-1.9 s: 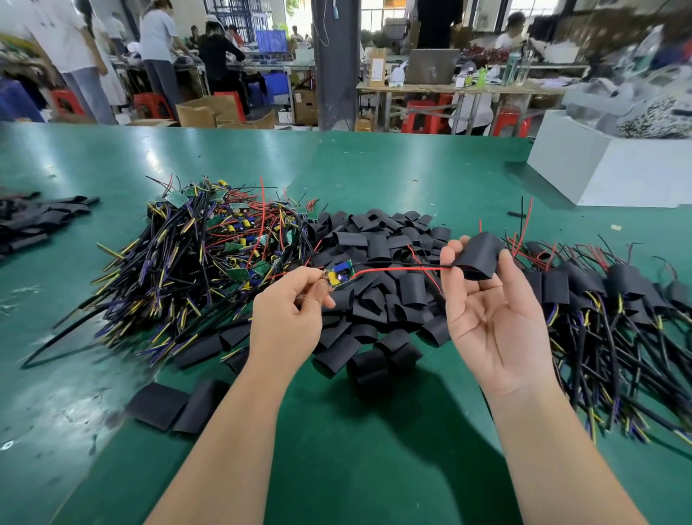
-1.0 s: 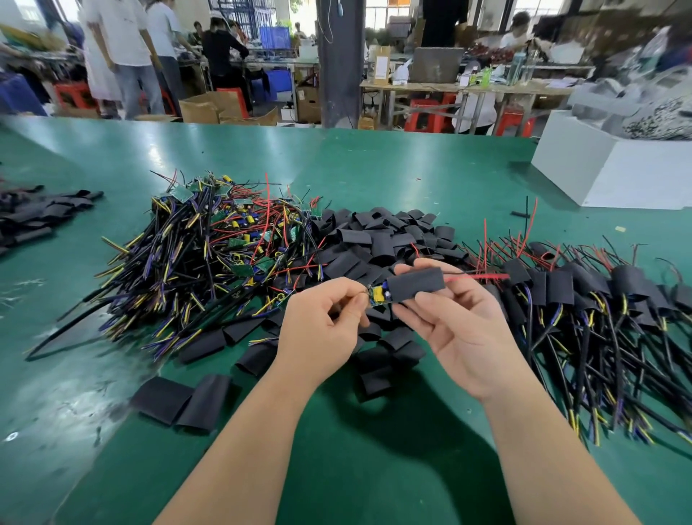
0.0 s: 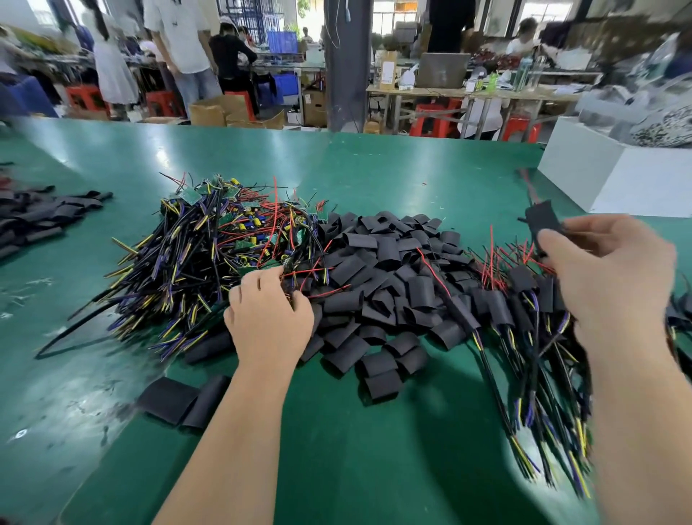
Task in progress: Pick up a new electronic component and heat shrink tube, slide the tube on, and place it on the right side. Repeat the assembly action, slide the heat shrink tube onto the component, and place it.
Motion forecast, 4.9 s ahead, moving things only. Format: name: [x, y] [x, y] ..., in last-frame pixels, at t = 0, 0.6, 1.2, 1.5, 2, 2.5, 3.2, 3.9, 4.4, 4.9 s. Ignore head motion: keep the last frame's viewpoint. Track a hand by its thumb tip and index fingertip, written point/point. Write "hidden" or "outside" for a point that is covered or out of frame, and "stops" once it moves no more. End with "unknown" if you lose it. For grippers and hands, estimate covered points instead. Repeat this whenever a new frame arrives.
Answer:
small circuit board with wires: [544, 225] [535, 260] [526, 290] stops
black heat shrink tube: [544, 225] [535, 260] [527, 291] stops
small circuit board with wires: [277, 274] [282, 266] [327, 272] [320, 265] [334, 260] [375, 300] [388, 320] [377, 295] [387, 297] [390, 307]
black heat shrink tube: hidden hidden hidden hidden [430, 296] [476, 273] [474, 270] [408, 297] [406, 299] [393, 307]
left hand: [291, 290]/[279, 268] [281, 266]/[276, 260] [330, 271]/[328, 263] [325, 267]/[321, 260] [321, 267]/[328, 240] [363, 308]/[395, 293] [372, 326]/[403, 310] [362, 300]/[365, 286] [364, 291]/[379, 285] [360, 308]/[366, 309]
right hand: [542, 232]/[556, 228] [464, 305]/[458, 286] [342, 311]/[346, 289] [347, 321]/[354, 314] [387, 300]/[411, 279] [498, 264]/[472, 273] [493, 257]/[473, 276] [399, 312]/[403, 284] [397, 310]/[399, 289] [378, 316]/[386, 297]

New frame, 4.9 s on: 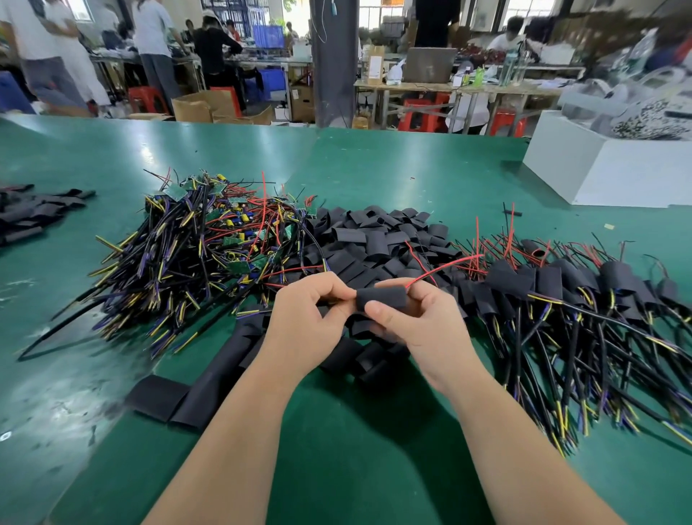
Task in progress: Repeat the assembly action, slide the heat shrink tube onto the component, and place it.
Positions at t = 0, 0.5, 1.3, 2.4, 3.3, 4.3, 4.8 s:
small circuit board with wires: [378, 299] [429, 261] [515, 265] stops
black heat shrink tube: [382, 299] [429, 261] [515, 264] stops
small circuit board with wires: hidden hidden [254, 281] [376, 277] [380, 297] [339, 274] [351, 284]
black heat shrink tube: hidden hidden hidden hidden hidden [365, 307] [486, 261]
left hand: [349, 301]/[355, 301] [350, 278]/[331, 265] [265, 293]/[249, 273] [349, 291]/[353, 290] [356, 298]/[367, 293] [313, 274]/[320, 277] [321, 282]/[332, 284]
right hand: [367, 308]/[375, 289] [416, 267]/[432, 257] [445, 305]/[440, 304] [399, 275]/[387, 268] [381, 303]/[387, 276] [355, 312]/[363, 304] [508, 256]/[490, 255]

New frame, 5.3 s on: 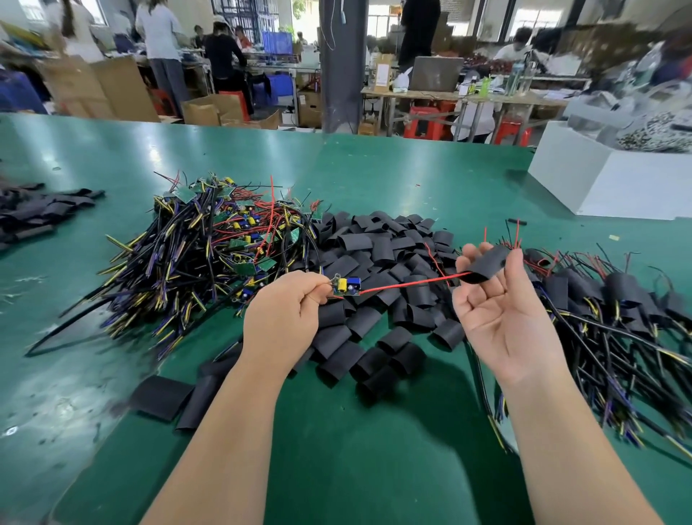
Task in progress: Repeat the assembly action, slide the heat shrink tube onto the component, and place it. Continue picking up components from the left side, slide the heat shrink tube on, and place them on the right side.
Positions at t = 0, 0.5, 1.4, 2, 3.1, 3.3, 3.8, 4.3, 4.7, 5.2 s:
small circuit board with wires: [347, 285] [369, 287] [364, 291] [388, 299] [547, 238] [509, 270] stops
black heat shrink tube: [487, 264] [405, 288] [398, 297] [395, 300] [547, 238] [509, 270] stops
small circuit board with wires: hidden hidden hidden hidden hidden hidden [282, 241] [379, 286] [371, 290] [339, 277]
left hand: [320, 283]/[329, 284] [343, 286]/[351, 289] [340, 284]/[346, 293] [357, 299]/[363, 302] [275, 297]/[261, 269] [268, 296]/[262, 271] [265, 261]/[273, 245] [352, 285]/[363, 278] [357, 303]/[362, 290] [318, 274]/[322, 266]
right hand: [510, 253]/[483, 247] [408, 291]/[420, 278] [384, 314]/[397, 285] [393, 292]/[384, 294] [542, 250]/[558, 218] [499, 276]/[517, 243] [424, 300]/[411, 290] [390, 290]/[388, 289] [380, 300]/[387, 297] [368, 315]/[376, 325]

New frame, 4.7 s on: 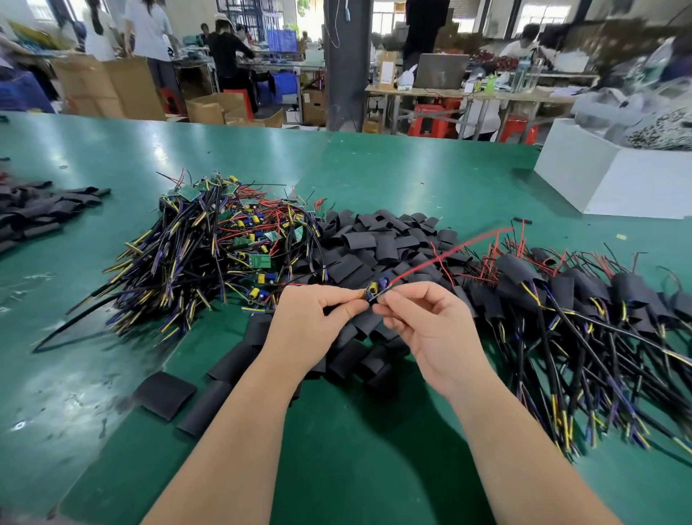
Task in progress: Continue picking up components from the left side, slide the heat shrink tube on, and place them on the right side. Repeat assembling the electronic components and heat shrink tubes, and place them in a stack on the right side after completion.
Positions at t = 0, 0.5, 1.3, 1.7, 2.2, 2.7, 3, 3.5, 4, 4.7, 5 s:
small circuit board with wires: [375, 289] [342, 276] [341, 294] [312, 262] [327, 264] [350, 272] [375, 281] [368, 289] [368, 284] [386, 281] [390, 278]
black heat shrink tube: hidden hidden [371, 308] [464, 278] [478, 266] [424, 278] [415, 282] [402, 286] [401, 287] [397, 283] [404, 281]
left hand: [361, 301]/[366, 288] [321, 272]/[326, 264] [321, 283]/[329, 282] [285, 265]/[293, 263] [301, 264]/[309, 260] [327, 271]/[333, 273] [351, 279]/[356, 287] [351, 284]/[355, 290] [343, 281]/[354, 289] [357, 278]/[365, 267] [354, 274]/[364, 264]
right hand: [383, 299]/[391, 296] [372, 314]/[379, 324] [369, 317]/[368, 278] [441, 278]/[479, 298] [502, 255]/[472, 254] [419, 277]/[427, 251] [409, 280]/[411, 272] [387, 298]/[393, 279] [376, 304]/[396, 273] [390, 286]/[386, 278] [395, 281]/[395, 286]

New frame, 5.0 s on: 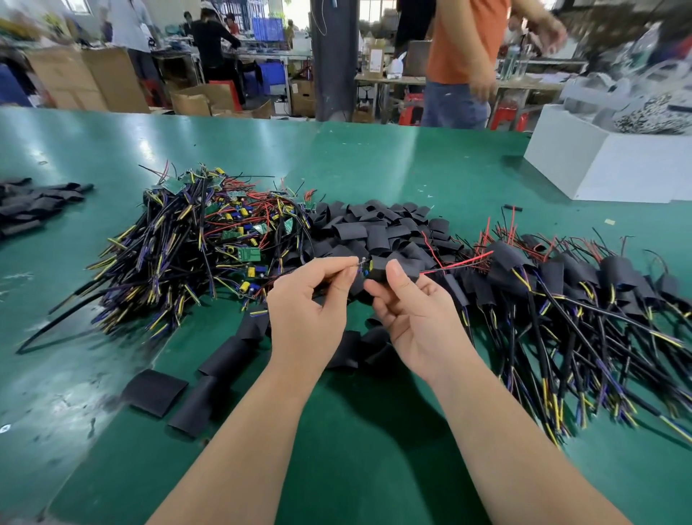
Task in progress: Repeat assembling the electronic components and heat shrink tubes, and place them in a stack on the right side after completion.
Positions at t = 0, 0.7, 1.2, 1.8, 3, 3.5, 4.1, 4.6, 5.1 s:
small circuit board with wires: [381, 267] [388, 279] [546, 226] [506, 257] hidden hidden hidden hidden hidden
black heat shrink tube: [395, 270] [391, 278] [546, 226] [506, 257] hidden hidden hidden hidden hidden
small circuit board with wires and ring terminal: hidden hidden hidden hidden [317, 263] [361, 277] [334, 275] [317, 256] [319, 258]
black heat shrink tube: hidden hidden hidden hidden hidden hidden hidden [422, 290] [446, 282]
left hand: [344, 264]/[354, 254] [366, 287]/[370, 283] [285, 273]/[280, 249] [284, 289]/[264, 261] [319, 268]/[323, 253] [345, 291]/[344, 261] [316, 271]/[320, 267] [293, 257]/[298, 260] [296, 258]/[302, 262]
right hand: [386, 270]/[385, 275] [372, 279]/[393, 238] [541, 235]/[552, 214] [465, 306]/[478, 276] [377, 305]/[365, 285] [389, 274]/[383, 276] [465, 291]/[469, 248] [410, 286]/[413, 281] [427, 267]/[461, 285]

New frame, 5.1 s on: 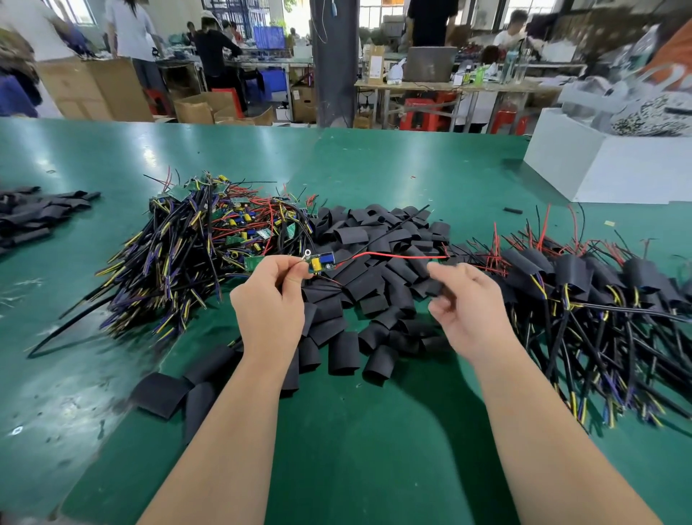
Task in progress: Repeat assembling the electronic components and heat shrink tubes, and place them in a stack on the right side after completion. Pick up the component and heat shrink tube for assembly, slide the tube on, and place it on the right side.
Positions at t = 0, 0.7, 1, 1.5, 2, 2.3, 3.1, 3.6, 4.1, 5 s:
small circuit board with wires and ring terminal: [321, 262] [326, 263] [333, 272] [327, 270] [348, 275] [355, 277] [352, 283] [353, 285] [372, 278] [369, 277]
black heat shrink tube: [446, 284] [456, 261] [459, 258] [450, 255] [426, 263] [391, 274] [387, 286] [383, 286] [392, 278] [383, 280]
left hand: [298, 262]/[304, 266] [304, 262]/[307, 265] [312, 268]/[315, 272] [305, 265]/[309, 268] [326, 271]/[329, 272] [331, 272]/[336, 276] [331, 276]/[341, 284] [336, 278]/[345, 286] [350, 276]/[356, 279] [348, 279]/[347, 271]
right hand: [426, 269]/[460, 286] [468, 242]/[444, 251] [471, 240]/[452, 248] [473, 237]/[451, 240] [407, 262]/[430, 249] [376, 284]/[399, 257] [377, 306]/[398, 276] [368, 303]/[385, 277] [386, 280]/[387, 275] [372, 289]/[382, 263]

